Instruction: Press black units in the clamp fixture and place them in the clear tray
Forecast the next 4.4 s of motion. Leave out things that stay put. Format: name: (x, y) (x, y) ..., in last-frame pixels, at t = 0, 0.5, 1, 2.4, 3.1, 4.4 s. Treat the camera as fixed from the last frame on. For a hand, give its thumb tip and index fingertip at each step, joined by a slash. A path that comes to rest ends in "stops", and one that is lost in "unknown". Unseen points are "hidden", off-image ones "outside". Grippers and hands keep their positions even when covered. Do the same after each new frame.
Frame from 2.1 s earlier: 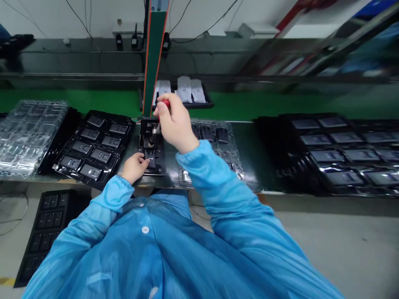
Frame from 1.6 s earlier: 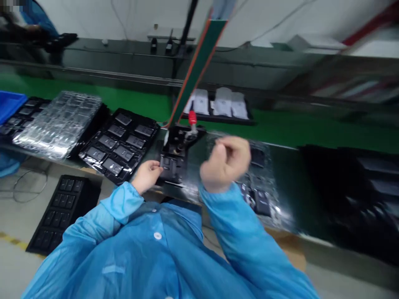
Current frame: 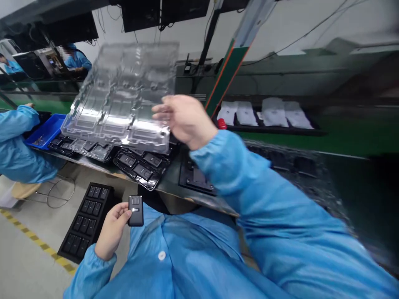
clear plastic tray: (123, 96) outside (328, 196) (323, 188) (313, 188) (302, 189)
black rectangular unit: (135, 210) (175, 212) (213, 218) (275, 190) (336, 173) (310, 161)
left hand: (133, 209)/(132, 204) (176, 211)/(171, 205) (220, 217)/(210, 209) (283, 191)/(270, 188) (258, 186)/(251, 177) (259, 181)/(250, 168)
right hand: (163, 100)/(161, 102) outside outside (317, 200)/(306, 196) (345, 175)/(349, 179) (355, 200)/(350, 196)

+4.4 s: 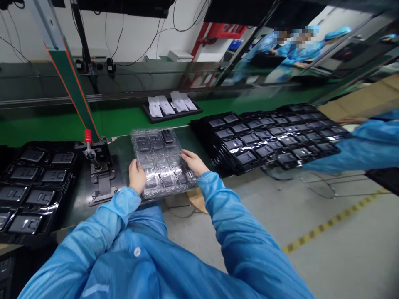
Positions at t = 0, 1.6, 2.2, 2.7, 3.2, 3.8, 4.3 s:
black rectangular unit: hidden outside (35, 196) (98, 183) (102, 179) (102, 179) (99, 182)
left hand: (143, 165)/(138, 156) outside (36, 205)/(31, 191) (101, 189)/(94, 182) (107, 184)/(98, 182) (108, 183)/(99, 185) (75, 228)/(75, 229)

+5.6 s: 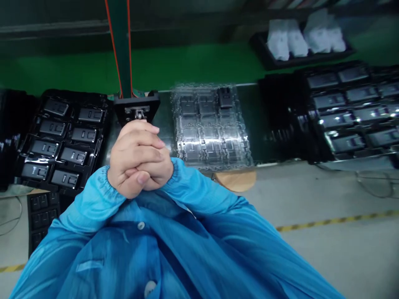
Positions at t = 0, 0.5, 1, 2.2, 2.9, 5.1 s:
red-handled clamp lever: hidden hidden (137, 73) (131, 85) stops
black rectangular unit: (136, 152) (136, 152) (136, 152) (145, 156) (207, 97) (204, 101)
left hand: (153, 171)/(157, 160) (145, 178)/(157, 157) (126, 151)/(123, 144) (149, 164)/(144, 159) (129, 191)/(125, 181) outside

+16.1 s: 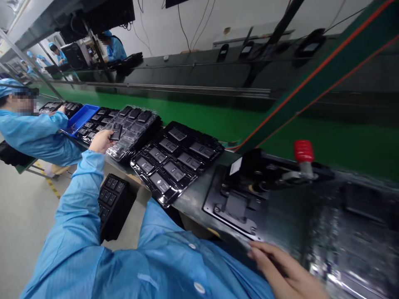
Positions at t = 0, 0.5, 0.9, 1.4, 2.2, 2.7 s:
black rectangular unit: (116, 132) (176, 182) (219, 210) (238, 211) (240, 206) (241, 206)
left hand: (115, 132)/(112, 133) (175, 182)/(167, 181) (222, 213)/(208, 207) (231, 212)/(225, 211) (236, 207)/(226, 208) (236, 207)/(226, 209)

